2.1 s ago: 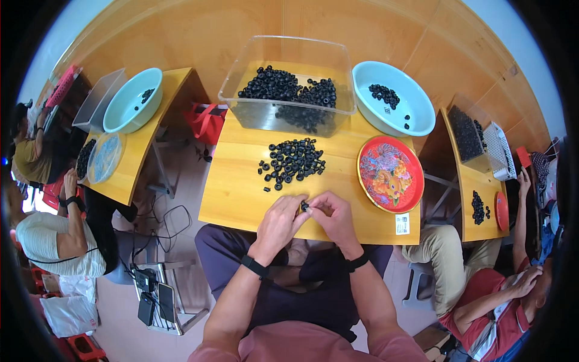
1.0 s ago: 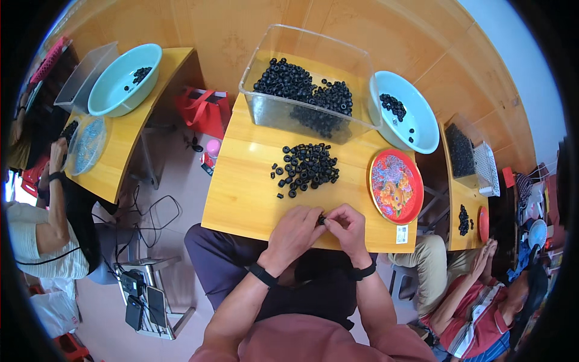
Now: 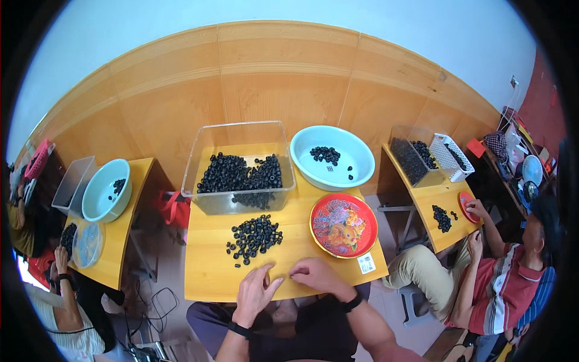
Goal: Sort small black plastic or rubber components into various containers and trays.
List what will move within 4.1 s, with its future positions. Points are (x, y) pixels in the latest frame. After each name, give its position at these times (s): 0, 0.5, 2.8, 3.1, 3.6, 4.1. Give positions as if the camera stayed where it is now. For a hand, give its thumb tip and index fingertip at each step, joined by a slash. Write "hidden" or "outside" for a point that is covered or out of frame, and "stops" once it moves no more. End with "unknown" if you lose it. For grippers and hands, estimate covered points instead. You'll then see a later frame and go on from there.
left hand: (281, 280)/(272, 266) (276, 277)/(273, 275) (260, 269)/(258, 265) (261, 268)/(257, 258) (270, 276)/(266, 270) (267, 273)/(264, 270)
right hand: (294, 273)/(292, 269) (313, 275)/(309, 267) (258, 254)/(255, 247) (263, 261)/(265, 256) (269, 273)/(274, 273) (348, 231)/(344, 228)

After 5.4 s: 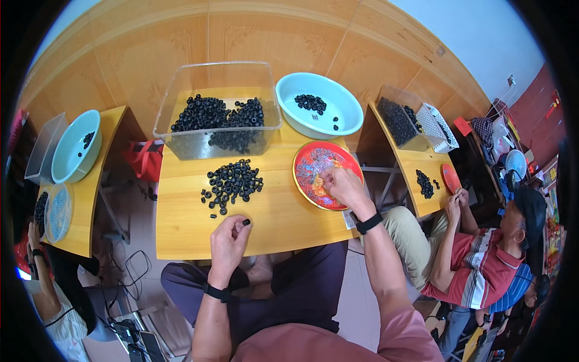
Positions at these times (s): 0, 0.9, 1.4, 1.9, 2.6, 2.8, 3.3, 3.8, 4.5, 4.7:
small black insert: hidden hidden hidden hidden hidden hidden hidden (262, 197) (254, 218) (255, 217)
right hand: (331, 184)/(327, 181) (294, 214)/(292, 209) (283, 221)/(285, 215) (282, 222)/(285, 219) (262, 224)/(261, 222) (259, 224)/(261, 221) (274, 192)/(272, 192) (269, 197)/(264, 191) (259, 218)/(256, 214) (259, 217)/(257, 211)

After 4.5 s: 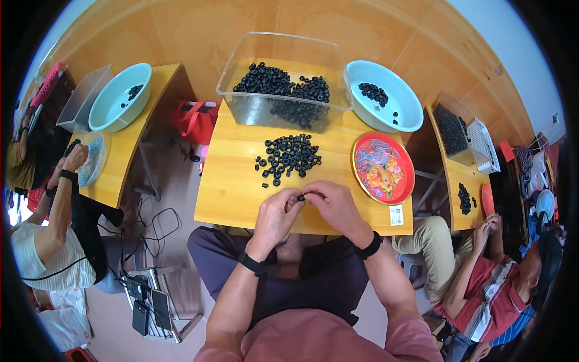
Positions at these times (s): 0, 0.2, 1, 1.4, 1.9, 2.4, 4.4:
black ring-shaped cap: (300, 197) (302, 198) (301, 198) (302, 199) (295, 195) hidden (357, 92)
right hand: (310, 196)/(308, 191) (310, 196)/(309, 189) (309, 198)/(308, 193) (310, 197)/(306, 193) (304, 198)/(299, 192) (301, 199)/(306, 197) (306, 177)/(308, 170)

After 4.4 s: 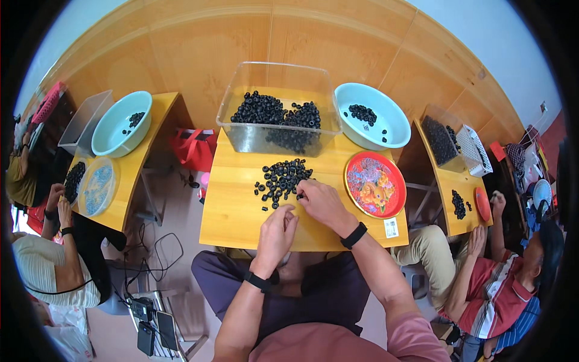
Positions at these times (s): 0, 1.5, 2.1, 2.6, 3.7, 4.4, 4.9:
black ring-shaped cap: (299, 196) (294, 217) stops
right hand: (302, 198)/(303, 192) (392, 193)/(389, 190) (360, 199)/(358, 196) (321, 216)/(320, 209) (319, 222)/(319, 219) (306, 222)/(306, 218) (305, 197)/(305, 193)

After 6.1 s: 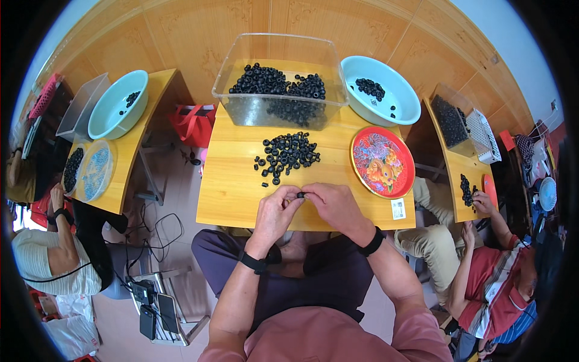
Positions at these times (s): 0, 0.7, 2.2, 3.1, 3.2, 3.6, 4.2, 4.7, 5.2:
left hand: (301, 200)/(297, 192) (300, 197)/(296, 195) (295, 197)/(291, 189) (304, 207)/(295, 197) (304, 207)/(294, 197) (303, 210)/(290, 206) (305, 210)/(292, 205) (301, 213)/(290, 208) (302, 204)/(298, 195)
right hand: (308, 195)/(306, 189) (304, 193)/(301, 188) (308, 188)/(301, 185) (301, 201)/(303, 199) (301, 202)/(303, 200) (297, 205)/(301, 204) (297, 205)/(300, 204) (295, 212)/(299, 208) (302, 197)/(302, 193)

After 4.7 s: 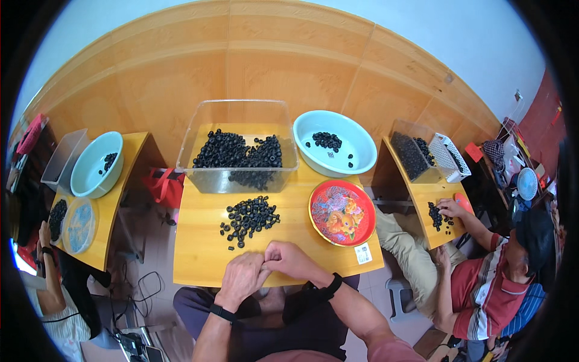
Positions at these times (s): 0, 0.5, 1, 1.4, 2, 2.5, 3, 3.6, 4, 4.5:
left hand: (270, 268)/(259, 264) (269, 260)/(265, 252) (269, 260)/(264, 257) (269, 260)/(265, 254) (269, 260)/(265, 254) (268, 260)/(264, 254) (267, 259)/(262, 257) (268, 263)/(265, 250) (270, 263)/(264, 252) (280, 269)/(268, 259)
right hand: (264, 267)/(268, 263) (268, 253)/(268, 250) (271, 253)/(271, 253) (271, 254)/(270, 252) (274, 256)/(272, 250) (273, 254)/(272, 250) (272, 252)/(270, 250) (272, 256)/(272, 252) (271, 258)/(274, 253) (274, 261)/(276, 258)

